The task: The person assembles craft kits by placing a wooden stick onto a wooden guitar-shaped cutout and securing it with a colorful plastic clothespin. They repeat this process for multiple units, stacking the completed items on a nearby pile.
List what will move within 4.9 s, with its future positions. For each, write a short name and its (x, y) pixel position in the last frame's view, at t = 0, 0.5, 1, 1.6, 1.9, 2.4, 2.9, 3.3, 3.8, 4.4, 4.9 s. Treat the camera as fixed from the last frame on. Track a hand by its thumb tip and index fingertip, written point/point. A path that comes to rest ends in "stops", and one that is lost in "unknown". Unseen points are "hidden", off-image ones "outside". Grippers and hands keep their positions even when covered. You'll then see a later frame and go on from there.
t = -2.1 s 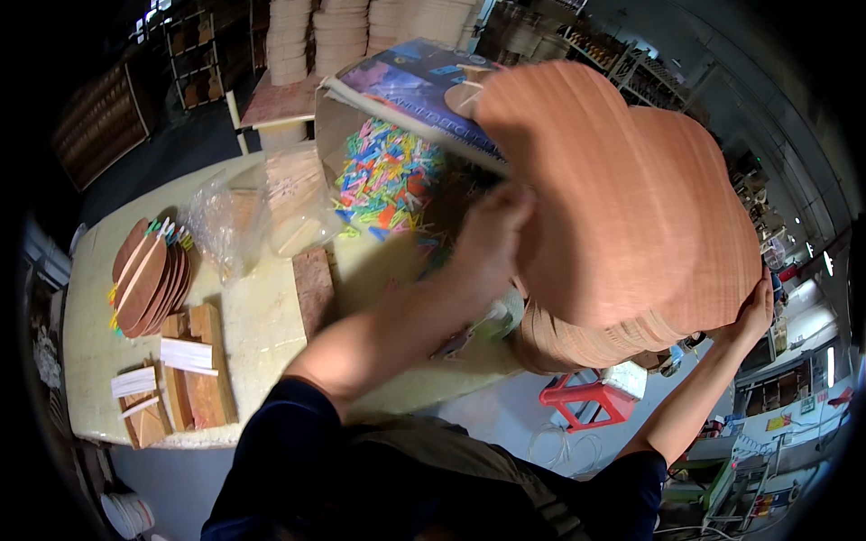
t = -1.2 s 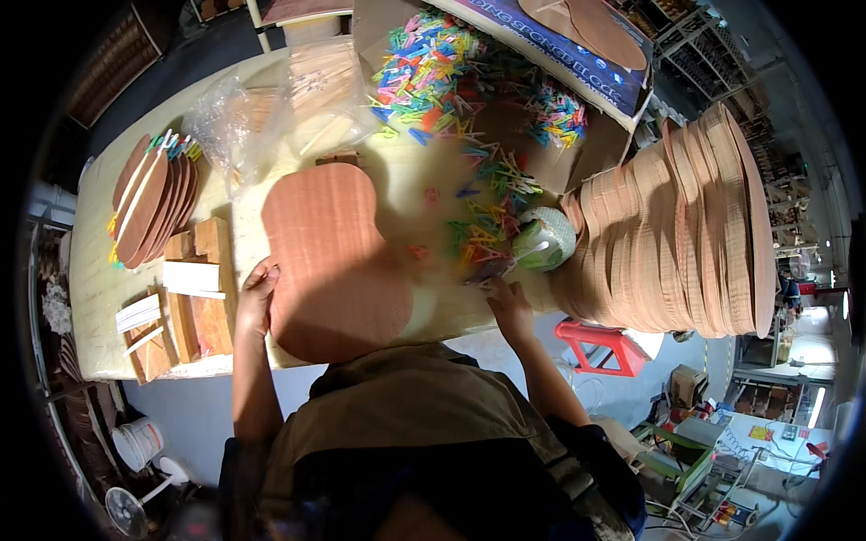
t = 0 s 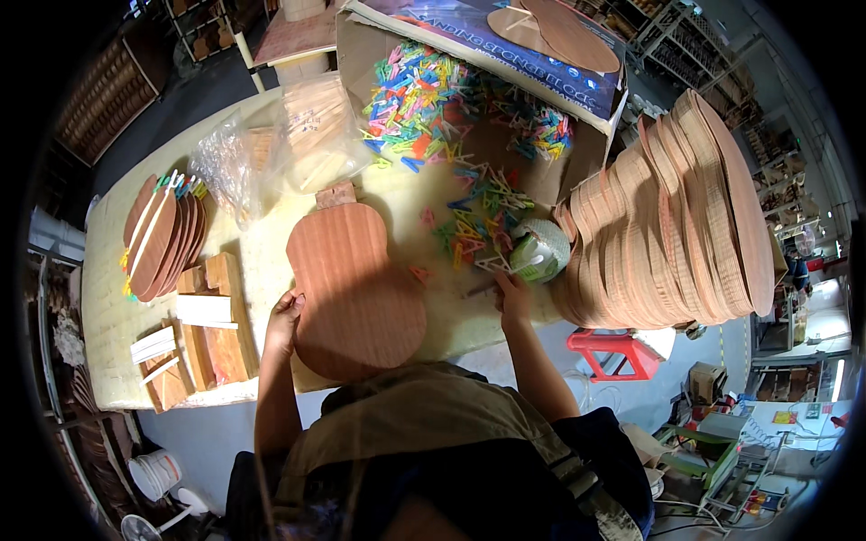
guitar-shaped wooden cutout: (355, 291) (354, 291) (354, 288) (351, 265) stops
short wooden stick: hidden hidden hidden hidden (216, 323) (218, 324) (319, 255) (348, 250) stops
coral red clothespin: hidden hidden hidden hidden hidden hidden (413, 235) (403, 230) (395, 234) stops
pink clothespin: hidden hidden hidden hidden hidden hidden hidden hidden hidden (350, 201) (303, 268)
bunch of colorful clothespins: (480, 227) (481, 228) (480, 197) (470, 200) stops
left hand: (301, 297)/(305, 286) (301, 296)/(305, 286) (303, 294)/(307, 284) (292, 276)/(287, 269) (208, 332)/(210, 335) (207, 323)/(211, 329) (309, 267)/(308, 267) (352, 252)/(354, 251) (354, 252)/(355, 254) (361, 250)/(359, 252) (355, 236)/(360, 225)
right hand: (498, 272)/(497, 277) (443, 258)/(483, 237) (432, 214)/(466, 197) (433, 254)/(437, 250) (437, 256)/(448, 254) (445, 249)/(455, 241) (432, 237)/(422, 235) (421, 230)/(419, 228) (419, 222)/(420, 219) (352, 211)/(348, 200) (297, 271)/(297, 271)

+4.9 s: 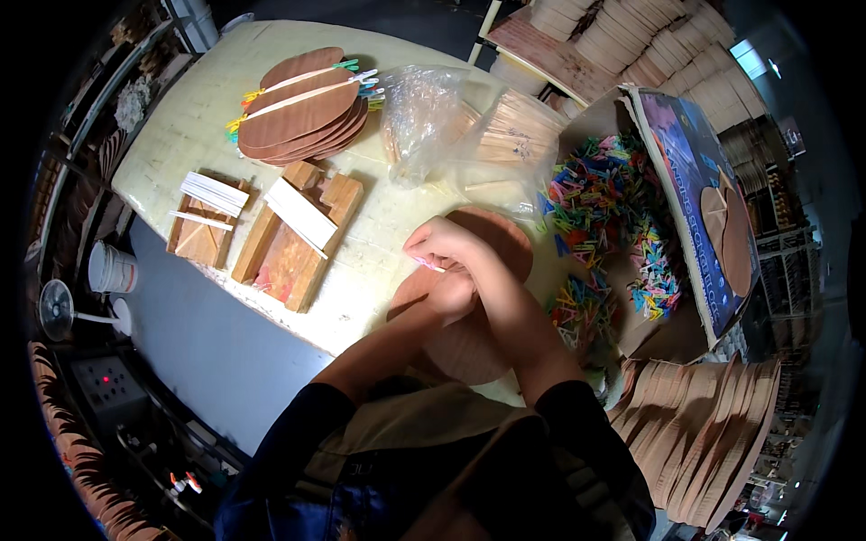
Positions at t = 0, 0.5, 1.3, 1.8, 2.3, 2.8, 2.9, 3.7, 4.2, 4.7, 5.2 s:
guitar-shaped wooden cutout: (463, 295) (463, 295) (463, 295) (463, 295) (463, 295) (463, 295) (463, 295) (463, 295) (463, 295) (460, 296) (291, 93)
short wooden stick: (469, 279) (467, 277) (474, 282) (474, 282) (474, 282) (474, 282) (474, 282) (474, 282) (474, 282) (470, 283) (286, 74)
long wooden stick: (202, 220) (202, 220) (209, 225) (422, 291) (461, 320) (460, 320) (459, 320) (456, 320) (447, 320) (454, 320) (289, 93)
coral red clothespin: (523, 301) (523, 301) (523, 301) (523, 301) (523, 301) (523, 301) (523, 301) (523, 301) (523, 301) (524, 304) (334, 52)
pink clothespin: (426, 262) (420, 258) (420, 258) (420, 258) (420, 258) (420, 258) (420, 258) (420, 258) (420, 259) (419, 259) (233, 97)
yellow clothespin: hidden hidden hidden hidden (541, 362) (533, 346) (527, 347) (527, 347) (527, 347) (528, 349) (358, 66)
green clothespin: hidden hidden hidden hidden hidden hidden hidden (487, 271) (393, 301) (385, 298) (220, 131)
left hand: (489, 274)/(499, 268) (471, 278)/(477, 271) (211, 221)/(212, 226) (393, 291)/(394, 290) (445, 314)/(446, 313) (446, 317)/(447, 316) (446, 317)/(446, 316) (454, 321)/(453, 317) (451, 315)/(462, 309) (399, 336)/(388, 309) (244, 139)/(232, 135)
right hand: (412, 255)/(410, 255) (537, 309)/(544, 299) (562, 323)/(563, 319) (544, 336)/(544, 338) (528, 349)/(526, 347) (533, 344)/(530, 340) (540, 336)/(542, 332) (480, 250)/(482, 241) (381, 291)/(380, 283) (572, 318)/(567, 307) (599, 379)/(598, 364)

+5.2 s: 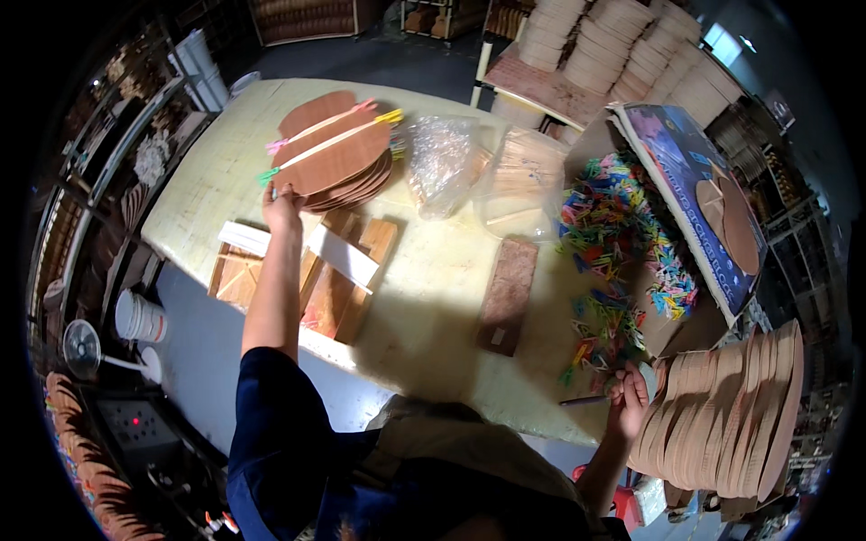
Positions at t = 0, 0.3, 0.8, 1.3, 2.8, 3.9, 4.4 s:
guitar-shaped wooden cutout: (785, 417) (785, 417) (778, 423) (797, 437) (499, 319) stops
short wooden stick: hidden hidden hidden hidden (338, 270) (505, 303) (489, 297)
blue clothespin: hidden hidden hidden hidden hidden (574, 307) (465, 276)
left hand: (287, 185)/(274, 181) (298, 181)/(286, 187) (690, 429)/(729, 414) (729, 456)/(773, 428) (326, 259)/(324, 261) (514, 309)/(515, 308) (522, 303)/(529, 295)
right hand: (632, 379)/(630, 365) (683, 440)/(687, 431) (778, 460)/(776, 470) unknown

